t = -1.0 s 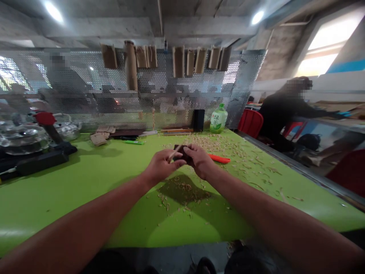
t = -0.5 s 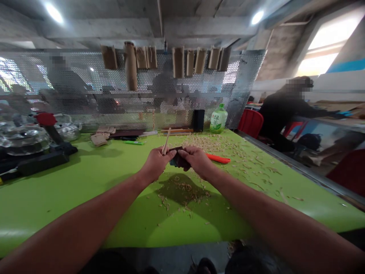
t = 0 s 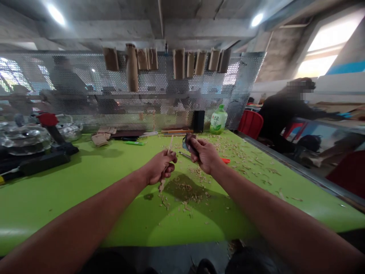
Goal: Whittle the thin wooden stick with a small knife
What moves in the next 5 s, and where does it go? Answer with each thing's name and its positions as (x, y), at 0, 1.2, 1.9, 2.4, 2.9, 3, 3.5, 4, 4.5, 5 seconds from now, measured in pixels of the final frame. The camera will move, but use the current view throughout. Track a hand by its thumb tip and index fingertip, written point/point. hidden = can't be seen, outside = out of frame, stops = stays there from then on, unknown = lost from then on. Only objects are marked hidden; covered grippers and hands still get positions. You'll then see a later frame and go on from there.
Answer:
thin carved wooden stick: (168, 158) (174, 163) (176, 163) (180, 160) (181, 159) (177, 165) (178, 163) (179, 160) (181, 159) (178, 156)
dark folded sandpaper: (190, 144) (179, 151) (181, 151) (185, 148) (187, 143) (181, 152) (182, 151) (184, 147) (189, 142) (204, 135)
left hand: (179, 155)/(174, 156) (184, 160)/(181, 165) (184, 162)/(183, 166) (184, 165)/(181, 167) (186, 163)/(184, 164) (185, 162)/(182, 164) (186, 164)/(184, 164) (186, 163)/(183, 163) (184, 165)/(183, 163) (180, 159)/(181, 162)
right hand: (190, 138)/(190, 145) (183, 144)/(188, 154) (184, 143)/(189, 152) (187, 142)/(188, 152) (187, 141)/(189, 151) (185, 143)/(189, 153) (185, 143)/(189, 153) (185, 143)/(189, 153) (187, 142)/(190, 152) (207, 130)/(206, 138)

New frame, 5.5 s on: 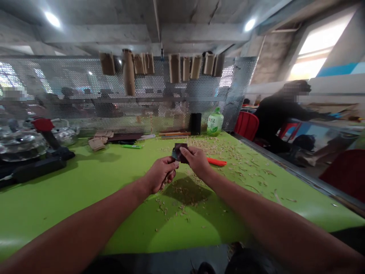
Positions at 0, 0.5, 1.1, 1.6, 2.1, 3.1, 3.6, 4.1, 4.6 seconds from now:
thin carved wooden stick: (173, 165) (180, 161) (178, 163) (177, 158) (173, 167) (178, 161) (178, 162) (175, 160) (176, 163)
dark folded sandpaper: (180, 152) (187, 144) (182, 149) (199, 137) (178, 154) (183, 146) (184, 145) (207, 133) (180, 150)
left hand: (181, 164)/(180, 165) (183, 166)/(183, 163) (184, 167)/(182, 162) (183, 165)/(182, 155) (185, 168)/(179, 170) (186, 167)/(180, 167) (185, 167)/(181, 166) (179, 159)/(182, 161) (182, 164)/(179, 168)
right hand: (183, 146)/(188, 156) (185, 144)/(188, 153) (182, 146)/(185, 155) (202, 133)/(199, 142) (182, 146)/(187, 156) (183, 145)/(189, 155) (184, 144)/(188, 154) (210, 130)/(206, 137) (183, 145)/(189, 155)

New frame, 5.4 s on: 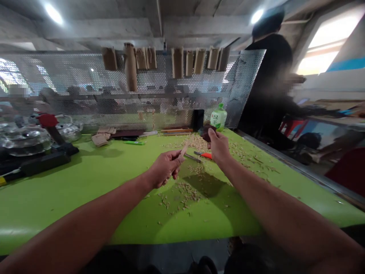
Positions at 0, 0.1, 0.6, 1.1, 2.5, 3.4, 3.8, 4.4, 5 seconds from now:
thin carved wooden stick: (180, 155) (179, 154) (177, 159) (181, 156) (179, 148) (178, 154) (177, 152) (162, 149) (161, 135)
dark folded sandpaper: (206, 133) (209, 130) (182, 147) (188, 140) (207, 127) (183, 143) (211, 126) (184, 154) (175, 154)
left hand: (184, 159)/(186, 154) (183, 158)/(184, 152) (186, 160)/(184, 162) (185, 161)/(183, 160) (180, 159)/(180, 151) (183, 159)/(178, 164) (179, 160)/(178, 164) (153, 139)/(154, 137) (171, 142)/(173, 144)
right hand: (209, 127)/(205, 136) (212, 126)/(207, 135) (186, 141)/(190, 150) (187, 140)/(189, 150) (211, 126)/(208, 132) (185, 141)/(190, 151) (210, 125)/(207, 132) (185, 153)/(188, 158) (177, 154)/(174, 156)

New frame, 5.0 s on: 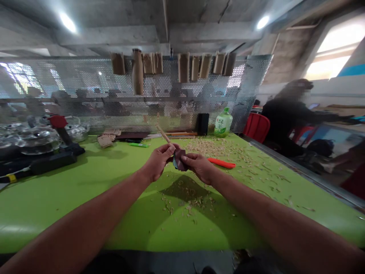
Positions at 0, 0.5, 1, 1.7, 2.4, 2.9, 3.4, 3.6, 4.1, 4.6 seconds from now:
thin carved wooden stick: (167, 139) (173, 141) (181, 148) (185, 160) (178, 142) (175, 144) (173, 144) (165, 146) (173, 145) (181, 148)
dark folded sandpaper: (180, 158) (200, 141) (198, 141) (191, 142) (201, 143) (180, 157) (181, 160) (177, 159) (185, 157) (197, 143)
left hand: (176, 145)/(178, 147) (177, 148)/(178, 150) (187, 158)/(184, 156) (191, 163)/(187, 167) (180, 153)/(179, 155) (183, 156)/(180, 157) (179, 158)/(177, 153) (175, 158)/(173, 153) (177, 153)/(177, 150) (181, 155)/(183, 155)
right hand: (182, 158)/(178, 160) (201, 138)/(200, 143) (197, 140)/(197, 145) (193, 142)/(199, 153) (201, 140)/(202, 144) (183, 158)/(186, 157) (186, 159)/(184, 162) (178, 168)/(179, 162) (188, 160)/(191, 161) (196, 147)/(196, 149)

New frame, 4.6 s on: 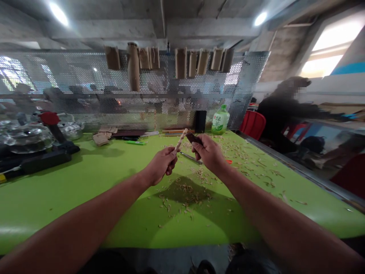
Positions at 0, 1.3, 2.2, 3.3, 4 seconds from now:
dark folded sandpaper: (194, 140) (182, 149) (191, 146) (181, 155) (186, 150)
left hand: (178, 153)/(181, 153) (183, 157)/(182, 159) (175, 153)/(176, 153) (182, 160)/(182, 163) (177, 154)/(177, 157)
right hand: (193, 144)/(193, 146) (185, 153)/(185, 155) (191, 150)/(193, 153) (183, 158)/(187, 165) (187, 154)/(190, 160)

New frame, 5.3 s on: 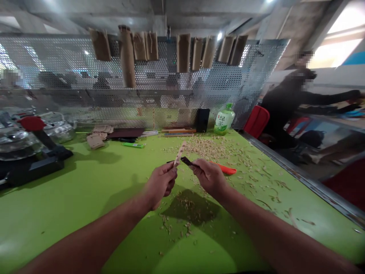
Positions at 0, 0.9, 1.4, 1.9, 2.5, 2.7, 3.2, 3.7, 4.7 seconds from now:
thin carved wooden stick: (177, 161) (180, 163) (176, 158) (182, 168) (177, 159) (185, 169) (177, 163) (178, 159) (182, 158)
dark folded sandpaper: (188, 162) (183, 164) (187, 162) (182, 165) (189, 160) (181, 165) (187, 162) (191, 159) (184, 164)
left hand: (178, 169)/(180, 169) (184, 173)/(183, 176) (177, 166)/(177, 168) (185, 176)/(186, 177) (180, 168)/(179, 170) (188, 176)/(186, 180) (180, 169)/(181, 168) (178, 169)/(181, 167) (184, 171)/(181, 176)

